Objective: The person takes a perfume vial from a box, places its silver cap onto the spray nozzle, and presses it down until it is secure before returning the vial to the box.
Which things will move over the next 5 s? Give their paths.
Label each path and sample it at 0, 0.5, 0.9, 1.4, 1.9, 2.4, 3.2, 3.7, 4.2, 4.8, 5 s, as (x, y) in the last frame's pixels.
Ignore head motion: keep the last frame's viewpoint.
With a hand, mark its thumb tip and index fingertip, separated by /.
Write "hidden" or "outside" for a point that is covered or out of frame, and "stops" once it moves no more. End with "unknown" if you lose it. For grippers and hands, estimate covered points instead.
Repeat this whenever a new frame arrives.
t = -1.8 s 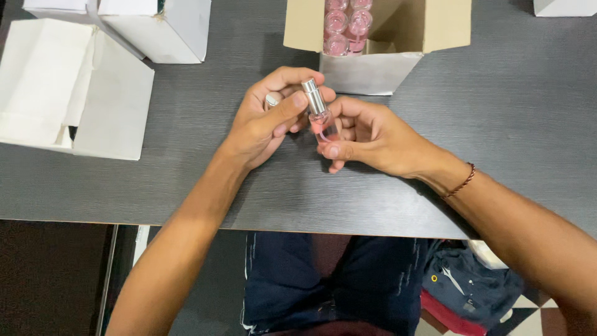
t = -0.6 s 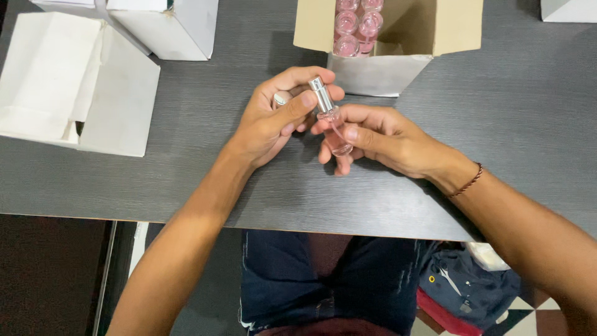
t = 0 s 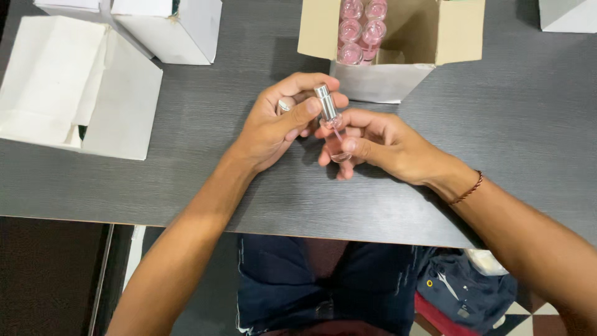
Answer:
left hand: (318, 100)/(335, 82) (320, 102)/(337, 83) (321, 103)/(336, 84) (318, 100)/(333, 83) (320, 102)/(325, 88) (320, 101)/(329, 84) (318, 105)/(329, 75) (324, 108)/(335, 79) (328, 117)/(339, 90) (321, 110)/(333, 84) (320, 111)/(331, 87)
right hand: (344, 143)/(319, 134) (342, 146)/(319, 134) (340, 147)/(317, 134) (341, 150)/(322, 136) (354, 140)/(312, 133) (350, 146)/(316, 133) (345, 142)/(320, 138) (348, 136)/(325, 133) (340, 139)/(324, 128) (352, 131)/(326, 133) (351, 133)/(324, 133)

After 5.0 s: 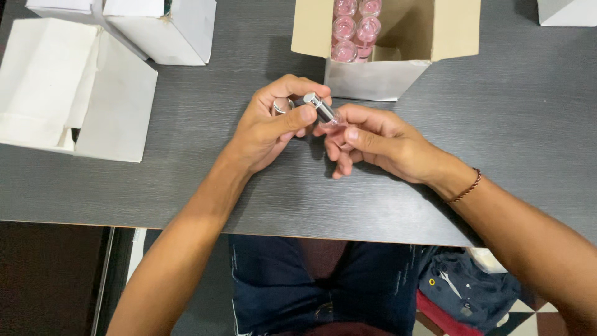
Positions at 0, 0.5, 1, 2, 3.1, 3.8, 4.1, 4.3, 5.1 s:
left hand: (316, 111)/(326, 87) (322, 119)/(331, 95) (318, 113)/(324, 94) (313, 105)/(326, 83) (304, 100)/(323, 79) (304, 99)/(318, 84) (302, 97)/(316, 81) (302, 96)/(316, 80) (299, 95)/(308, 87)
right hand: (347, 132)/(321, 133) (334, 148)/(319, 135) (331, 164)/(322, 137) (350, 132)/(319, 130) (353, 138)/(319, 126) (358, 131)/(320, 136) (359, 134)/(319, 129) (358, 135)/(320, 124) (343, 152)/(324, 115)

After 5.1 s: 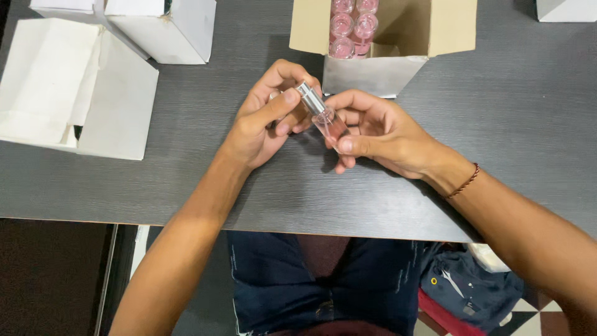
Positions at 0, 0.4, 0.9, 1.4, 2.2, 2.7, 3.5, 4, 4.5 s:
left hand: (297, 92)/(307, 84) (300, 90)/(310, 84) (302, 88)/(309, 84) (301, 93)/(320, 79) (305, 97)/(322, 80) (306, 94)/(320, 76) (304, 92)/(319, 75) (304, 91)/(314, 85) (305, 93)/(314, 85)
right hand: (341, 149)/(323, 113) (337, 152)/(313, 126) (358, 111)/(310, 131) (343, 132)/(320, 128) (332, 154)/(323, 123) (342, 136)/(322, 132) (352, 129)/(317, 124) (352, 126)/(309, 126) (346, 130)/(319, 126)

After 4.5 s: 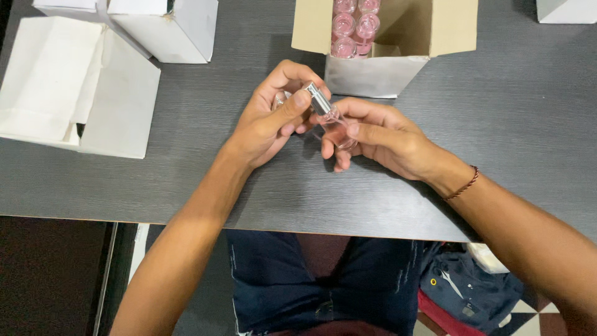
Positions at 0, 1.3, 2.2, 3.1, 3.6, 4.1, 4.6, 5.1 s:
pink glass perfume vial: (332, 119) (327, 119) (330, 123) (336, 126) (335, 127) (333, 136) (354, 133) (367, 110)
silver vial cap: (281, 98) (282, 99) (283, 101) (283, 100) (283, 99) (283, 109) (305, 101) (305, 96)
left hand: (306, 93)/(315, 86) (307, 96)/(318, 87) (308, 98)/(314, 89) (308, 95)/(321, 80) (309, 96)/(321, 80) (276, 105)/(298, 92) (302, 93)/(304, 80) (299, 93)/(289, 84)
right hand: (347, 130)/(320, 126) (334, 150)/(326, 120) (332, 152)/(327, 124) (348, 121)/(324, 126) (342, 129)/(326, 130) (337, 141)/(328, 136) (343, 141)/(354, 117) (360, 114)/(367, 101)

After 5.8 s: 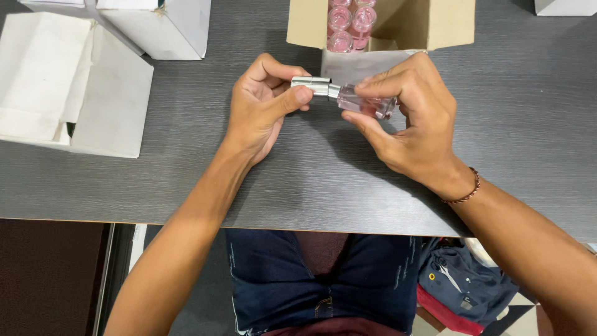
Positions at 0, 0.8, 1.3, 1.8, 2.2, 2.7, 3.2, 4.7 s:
pink glass perfume vial: (361, 100) (358, 107) (361, 109) (491, 1) (409, 3) (367, 40) (358, 39) (364, 39)
silver vial cap: (311, 87) (318, 99) (322, 102) (417, 3) (374, 35) hidden hidden hidden
left hand: (310, 93)/(295, 80) (319, 106)/(306, 90) (325, 114)/(309, 94) (295, 73)/(317, 82) (296, 72)/(315, 84) (298, 73)/(315, 86) (301, 73)/(315, 88) (309, 81)/(318, 90)
right hand: (342, 107)/(364, 93) (339, 118)/(360, 100) (336, 120)/(353, 99) (472, 14)/outside (403, 22)/outside (369, 48)/(347, 29) (369, 53)/(356, 45) unknown

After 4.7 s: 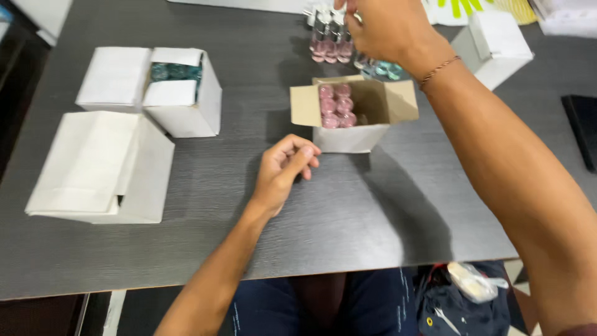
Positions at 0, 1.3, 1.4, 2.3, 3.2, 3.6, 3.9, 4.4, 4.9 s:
pink glass perfume vial: (318, 48) (357, 30) (362, 28) (338, 178) (349, 188) (353, 192) (353, 187) (342, 191) (345, 192)
silver vial cap: (322, 23) hidden hidden (323, 170) (333, 176) (306, 167) (309, 179) (307, 169) (302, 160)
left hand: (310, 149)/(317, 155) (307, 150)/(314, 157) (308, 151)/(314, 158) (323, 175)/(340, 142) (356, 168)/(353, 166) (316, 128)/(319, 147) (324, 167)/(327, 172) (306, 181)/(310, 158) (297, 150)/(313, 146)

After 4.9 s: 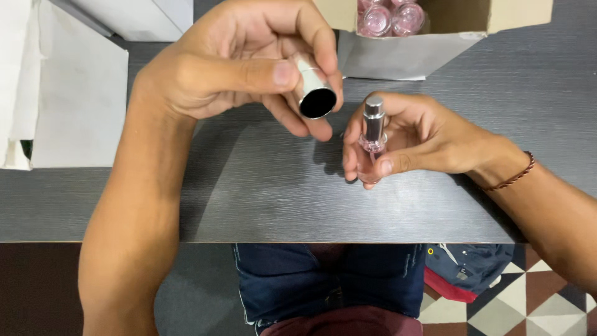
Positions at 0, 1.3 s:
silver vial cap: (312, 88) (323, 78)
left hand: (297, 79)/(329, 69) (337, 100)/(352, 80)
right hand: (379, 174)/(352, 142) (377, 179)/(340, 154)

